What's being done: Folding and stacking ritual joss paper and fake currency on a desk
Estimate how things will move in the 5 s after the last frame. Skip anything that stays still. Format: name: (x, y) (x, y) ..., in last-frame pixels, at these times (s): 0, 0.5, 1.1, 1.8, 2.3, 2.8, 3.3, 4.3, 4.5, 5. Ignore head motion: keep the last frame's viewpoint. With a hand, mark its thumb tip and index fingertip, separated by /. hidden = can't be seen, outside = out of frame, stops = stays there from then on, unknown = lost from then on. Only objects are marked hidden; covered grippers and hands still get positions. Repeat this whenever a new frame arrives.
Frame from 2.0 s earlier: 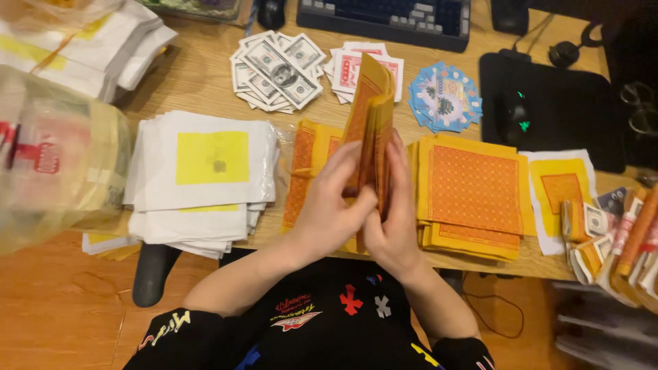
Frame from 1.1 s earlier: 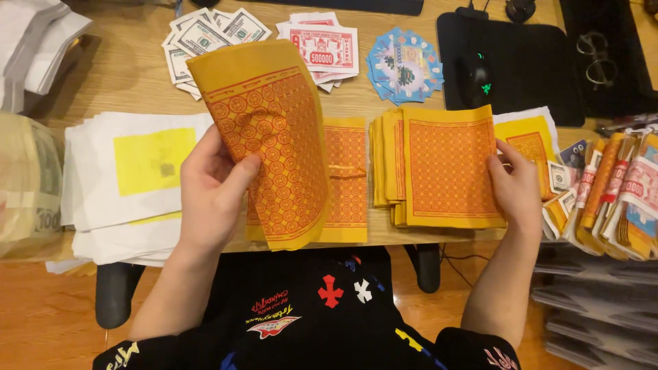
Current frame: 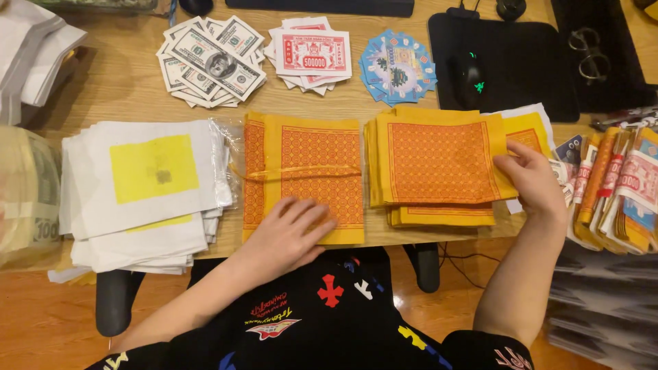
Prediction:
left hand: (323, 248)/(335, 219) (306, 247)/(322, 214) (294, 246)/(289, 198) (262, 186)/(274, 169) (243, 201)/(249, 182) (264, 220)/(278, 210) (262, 219)/(262, 189) (289, 243)/(292, 229) (279, 245)/(292, 223) (281, 234)/(290, 225)
right hand: (495, 158)/(486, 146) (508, 155)/(517, 136) (354, 231)/(341, 213) (319, 228)/(336, 225) (338, 214)/(353, 219) (337, 213)/(352, 216) (335, 213)/(341, 214) (340, 210)/(349, 215) stops

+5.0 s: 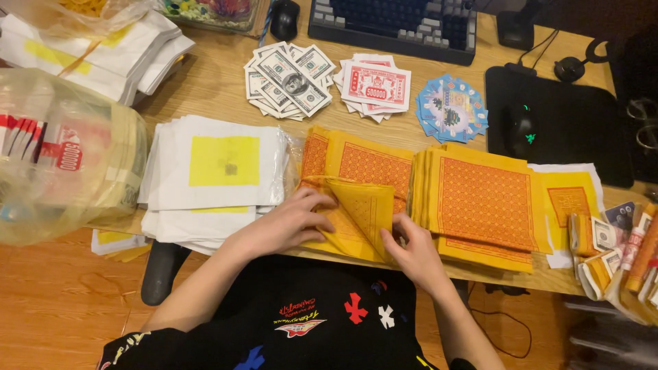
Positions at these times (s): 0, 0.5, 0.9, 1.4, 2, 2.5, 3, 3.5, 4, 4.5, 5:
orange patterned joss paper batch: hidden hidden hidden hidden (347, 256) (384, 186) (404, 130) (398, 151) stops
orange patterned joss paper batch: (367, 193) (367, 194) (368, 192) (355, 220) (345, 253) (380, 182) (395, 130) (373, 151) (370, 158) stops
left hand: (324, 241)/(333, 234) (333, 216)/(336, 214) (351, 199)/(353, 187) (320, 215)/(331, 223) (328, 247)/(334, 229) (328, 151)/(306, 99) (398, 180)/(400, 139) (401, 181)/(388, 132) (393, 171)/(383, 129) (389, 167)/(382, 132) (398, 169)/(385, 126)
right hand: (382, 229)/(386, 233) (382, 231)/(383, 228) (371, 233)/(392, 244) (364, 277)/(377, 273) (400, 231)/(399, 211) (415, 189)/(420, 163) (369, 200)/(400, 143) (378, 194)/(411, 135) (385, 194)/(412, 137) (392, 191)/(415, 137) (392, 191)/(411, 139)

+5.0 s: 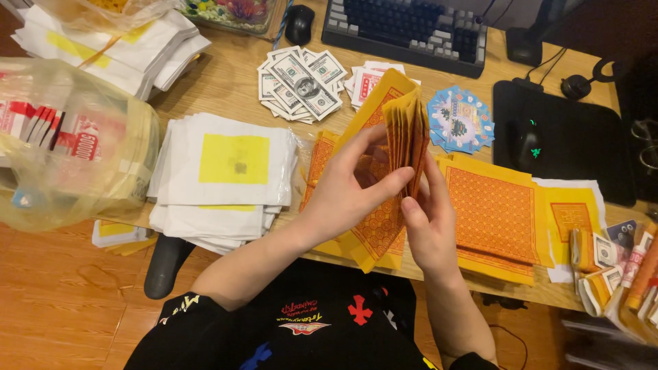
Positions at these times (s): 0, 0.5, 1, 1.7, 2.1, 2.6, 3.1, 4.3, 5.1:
orange patterned joss paper batch: (415, 156) (447, 176) (496, 218) hidden hidden hidden hidden hidden hidden
orange patterned joss paper batch: (382, 162) (396, 151) (338, 162) (458, 213) (506, 223) (496, 216) stops
orange patterned joss paper batch: hidden hidden (390, 181) (390, 181) (390, 181) (390, 181) (374, 184) (388, 185) (390, 171)
left hand: (414, 174)/(401, 132) (388, 181)/(381, 200) (322, 152)/(326, 137) (459, 272)/(492, 271) (347, 258)/(372, 239) (351, 257)/(357, 240) (350, 240)/(352, 238) (398, 204)/(391, 167) (399, 203)/(394, 169)
right hand: (405, 196)/(425, 146) (445, 211)/(470, 170) (539, 208)/(545, 190) (497, 219)/(497, 207) (552, 216)/(554, 204) (556, 207)/(577, 197) (445, 247)/(450, 209) (367, 224)/(413, 158) (379, 216)/(418, 159)

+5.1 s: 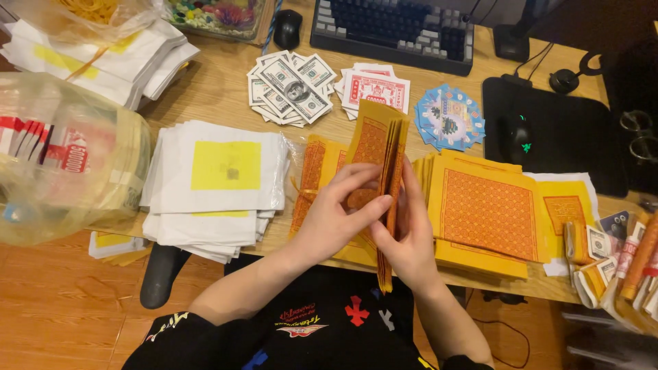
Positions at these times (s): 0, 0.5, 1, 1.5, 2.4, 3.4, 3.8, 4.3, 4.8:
orange patterned joss paper batch: (394, 190) (409, 181) (398, 185) (390, 179) (495, 220) (497, 189) hidden hidden hidden
orange patterned joss paper batch: (374, 175) (364, 176) (364, 175) (371, 169) (356, 200) (449, 207) (485, 207) (486, 202) (481, 199)
left hand: (390, 205)/(384, 171) (389, 201)/(378, 160) (399, 205)/(374, 152) (384, 201)/(383, 168) (357, 192)/(362, 156) (425, 267)/(462, 252) (412, 278)/(433, 259) (347, 262)/(362, 234) (349, 227)/(348, 223)
right hand: (370, 219)/(407, 160) (384, 218)/(423, 160) (371, 224)/(412, 162) (375, 217)/(407, 166) (536, 208)/(543, 191) (535, 229)/(477, 207) (548, 219)/(550, 197) (542, 205)/(552, 195) (538, 223)/(530, 208)

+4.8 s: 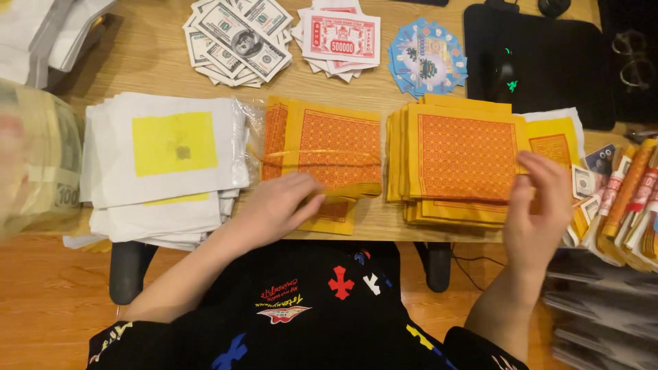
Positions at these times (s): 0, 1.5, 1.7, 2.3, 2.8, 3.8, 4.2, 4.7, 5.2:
orange patterned joss paper batch: hidden (363, 140) (362, 152) (359, 144) stops
orange patterned joss paper batch: (334, 152) (355, 140) (349, 152) (340, 145) stops
left hand: (322, 200)/(321, 196) (300, 134)/(261, 84) (364, 182)/(351, 124) (358, 182)/(338, 116) (354, 178)/(335, 111) (355, 174)/(334, 107) (353, 172)/(334, 108) (347, 170)/(329, 107) (351, 170)/(335, 110)
right hand: (525, 176)/(517, 160) (392, 152)/(393, 124) (367, 170)/(373, 127) (348, 185)/(359, 130) (349, 184)/(354, 135) (350, 180)/(348, 138) (352, 179)/(350, 134) (352, 177)/(349, 135) (342, 182)/(354, 142)

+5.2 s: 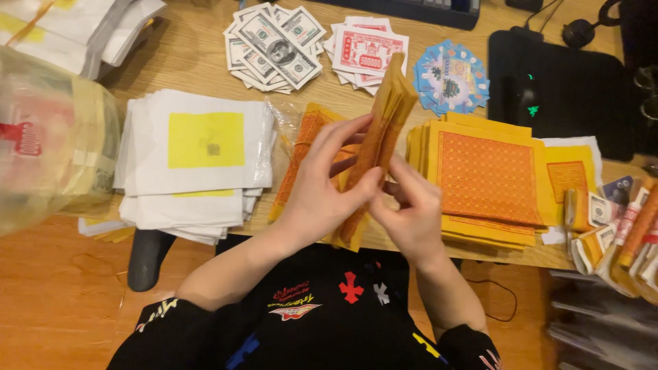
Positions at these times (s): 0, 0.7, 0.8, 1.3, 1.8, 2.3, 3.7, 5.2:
orange patterned joss paper batch: (385, 150) (492, 180) (491, 180) hidden hidden hidden hidden hidden
orange patterned joss paper batch: (370, 147) (322, 140) (330, 144) (425, 172) (494, 181) (495, 176) stops
orange patterned joss paper batch: (307, 150) (307, 150) (307, 150) (307, 150) (341, 172) (337, 172) (354, 184) (344, 167)
thin orange band: (302, 144) (302, 144) (302, 144) (302, 144) (302, 144) (302, 144) (504, 139) hidden
left hand: (382, 174)/(372, 116) (287, 132)/(295, 100) (296, 137)/(309, 104) (458, 223)/(485, 216) (337, 246)/(352, 210) (292, 170)/(278, 166) (308, 187)/(318, 163) (312, 169)/(310, 145)
right hand: (367, 186)/(384, 148) (540, 179)/(540, 158) (537, 179)/(545, 160) (534, 190)/(495, 161) (554, 188)/(560, 167) (559, 181)/(568, 171) (545, 156)/(534, 161) (533, 59)/(556, 41)

